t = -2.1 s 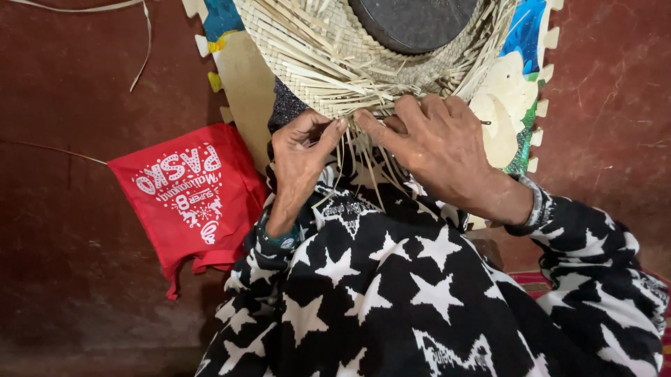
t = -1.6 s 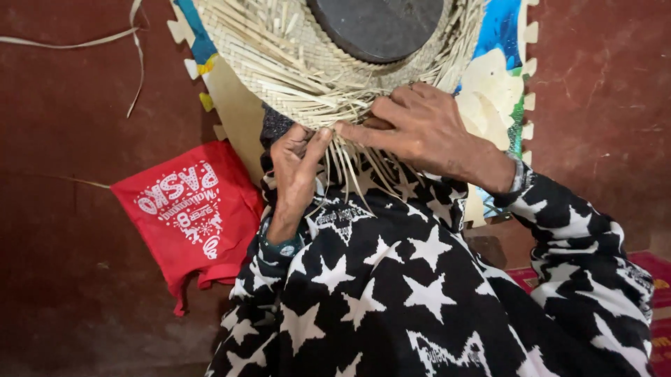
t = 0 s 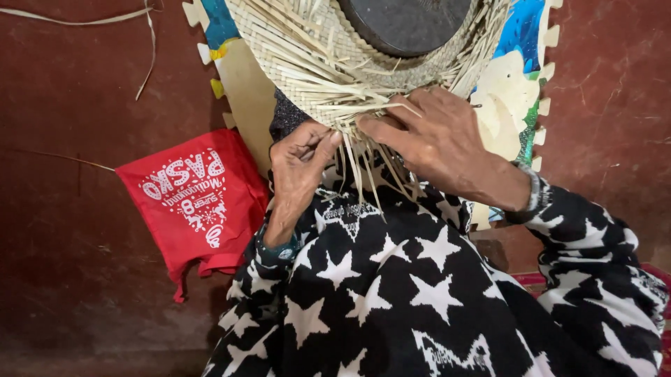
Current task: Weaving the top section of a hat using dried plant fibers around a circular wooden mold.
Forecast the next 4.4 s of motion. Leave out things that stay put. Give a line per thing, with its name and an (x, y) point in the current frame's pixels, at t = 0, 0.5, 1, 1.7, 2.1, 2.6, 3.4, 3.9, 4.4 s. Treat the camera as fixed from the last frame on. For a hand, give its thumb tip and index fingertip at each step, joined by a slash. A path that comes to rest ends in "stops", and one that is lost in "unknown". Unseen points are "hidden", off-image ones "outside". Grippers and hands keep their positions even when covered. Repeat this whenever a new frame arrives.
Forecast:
left hand: (339, 139)/(338, 139) (338, 140)/(341, 126) (339, 141)/(343, 129) (343, 139)/(341, 143) (342, 146)/(335, 143) (332, 139)/(332, 130) (341, 143)/(333, 133) (342, 145)/(328, 131) (343, 141)/(330, 119)
right hand: (392, 116)/(362, 115) (390, 106)/(359, 117) (398, 112)/(369, 118) (414, 107)/(364, 120) (377, 116)/(363, 116) (374, 124)/(371, 121) (379, 124)/(375, 120) (376, 124)/(375, 119) (397, 122)/(363, 119)

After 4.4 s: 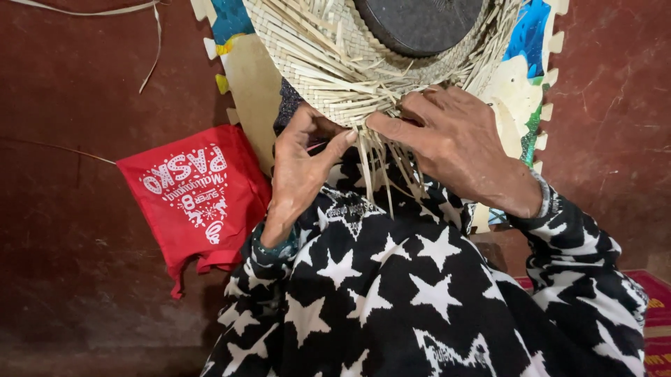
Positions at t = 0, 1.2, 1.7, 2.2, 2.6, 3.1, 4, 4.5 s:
woven straw hat: (356, 63) (354, 62) (356, 61) (357, 60) (357, 60) (358, 58) (357, 60) (347, 22)
dark round wooden mold: (419, 20) (418, 20) (419, 21) (419, 20) (419, 20) (419, 17) (422, 15) outside
left hand: (353, 139)/(341, 117) (351, 124)/(347, 138) (347, 122)/(340, 149) (357, 132)/(354, 134) (358, 133)/(361, 120) (356, 138)/(355, 137) (356, 137)/(354, 140) (396, 165)/(402, 142)
right hand: (408, 122)/(374, 117) (419, 116)/(384, 115) (411, 117)/(377, 115) (411, 116)/(379, 113) (408, 115)/(379, 116) (416, 118)/(380, 118) (401, 118)/(382, 117) (403, 114)/(393, 102)

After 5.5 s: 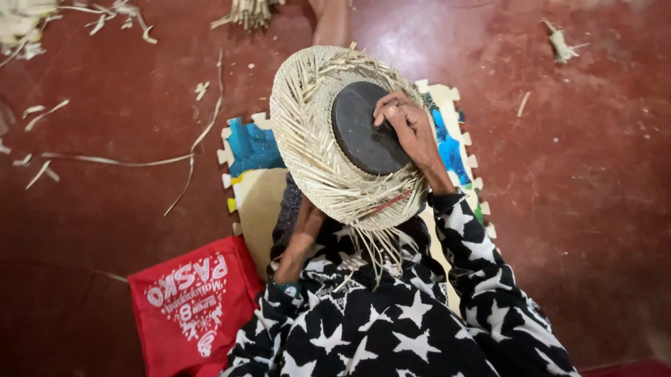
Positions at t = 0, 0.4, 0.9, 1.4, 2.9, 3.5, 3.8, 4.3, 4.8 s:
woven straw hat: (325, 159) (337, 137) (341, 121) (334, 116) (333, 129) (326, 129) (323, 132) (322, 133) (328, 132)
dark round wooden mold: (369, 129) (384, 112) (385, 100) (375, 97) (377, 98) (368, 103) stops
thin red weaving needle: (384, 206) (369, 189) (354, 168) (353, 165) (346, 165) (320, 168) (316, 169) (311, 168) (318, 166)
left hand: (320, 201)/(309, 176) (320, 170)/(302, 148) (280, 159)/(302, 154) (314, 152)/(307, 180) (307, 164)/(312, 163) (312, 175)/(311, 174) (306, 175)/(309, 176) (304, 174)/(308, 173) (301, 176)/(302, 163)
right hand: (388, 108)/(375, 124) (415, 95)/(396, 113) (422, 84)/(403, 94) (410, 80)/(392, 90) (417, 108)/(434, 82) (331, 170)/(324, 166) (325, 168)/(324, 168) (332, 170)/(324, 168) (331, 168)/(323, 168)

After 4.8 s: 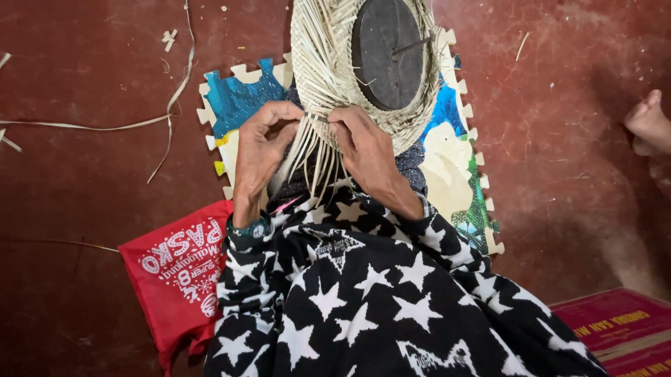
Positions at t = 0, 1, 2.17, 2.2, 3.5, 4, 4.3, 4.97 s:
woven straw hat: (339, 80) (338, 82) (333, 85) (333, 85) (334, 89) (330, 93) (330, 96) (328, 101)
dark round wooden mold: (387, 50) (385, 54) (379, 58) (379, 59) (380, 65) (377, 70) (376, 72) (374, 75)
left hand: (300, 127)/(304, 112) (295, 124)/(297, 122) (295, 116)/(297, 111) (295, 116)/(298, 111) (306, 125)/(308, 128) (300, 118)/(300, 117) (300, 120)/(301, 122) (293, 119)/(297, 122)
right hand: (336, 121)/(329, 119) (335, 120)/(327, 120) (331, 122)/(324, 120) (331, 122)/(324, 120) (330, 128)/(316, 118) (337, 139)/(305, 117) (343, 146)/(307, 126) (390, 162)/(358, 150)

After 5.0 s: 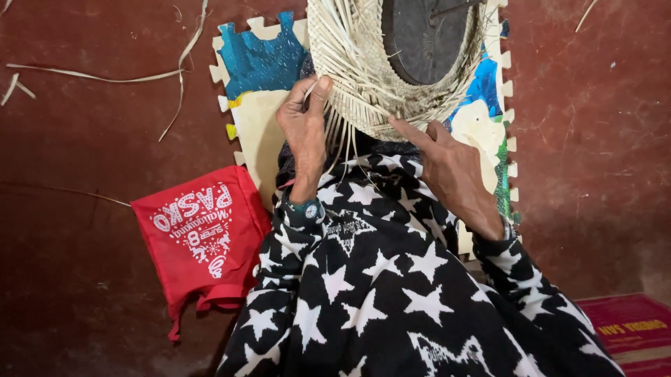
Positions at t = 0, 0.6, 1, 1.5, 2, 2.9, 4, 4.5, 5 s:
left hand: (325, 79)/(328, 83) (332, 80)/(325, 92) (333, 83)/(327, 101) (329, 87)/(326, 100) (335, 97)/(337, 95) (330, 101)/(335, 88) (313, 101)/(309, 76) (314, 111)/(313, 104) (324, 97)/(320, 91)
right hand: (426, 138)/(392, 121) (431, 142)/(421, 127) (371, 115)/(348, 97) (380, 117)/(352, 93) (378, 110)/(344, 98) (370, 108)/(348, 94) (358, 97)/(350, 90) (356, 100)/(349, 90) (354, 102)/(349, 93)

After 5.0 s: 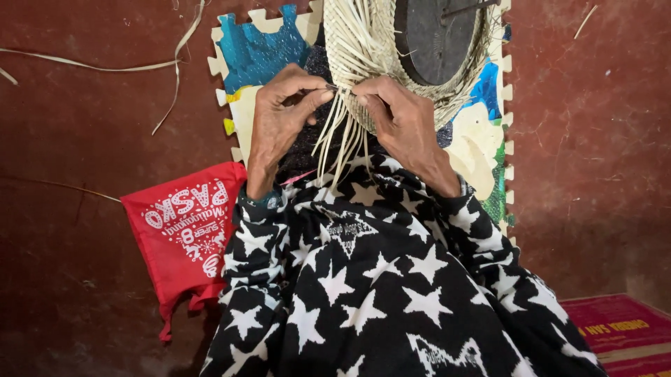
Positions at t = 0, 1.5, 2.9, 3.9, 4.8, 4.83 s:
left hand: (329, 93)/(325, 87) (345, 86)/(342, 85) (336, 82)/(335, 87) (343, 100)/(340, 101) stops
right hand: (361, 99)/(356, 91) (365, 92)/(349, 83) (420, 128)/(387, 108) (392, 111)/(362, 95) (390, 109)/(367, 97) (390, 110)/(368, 97)

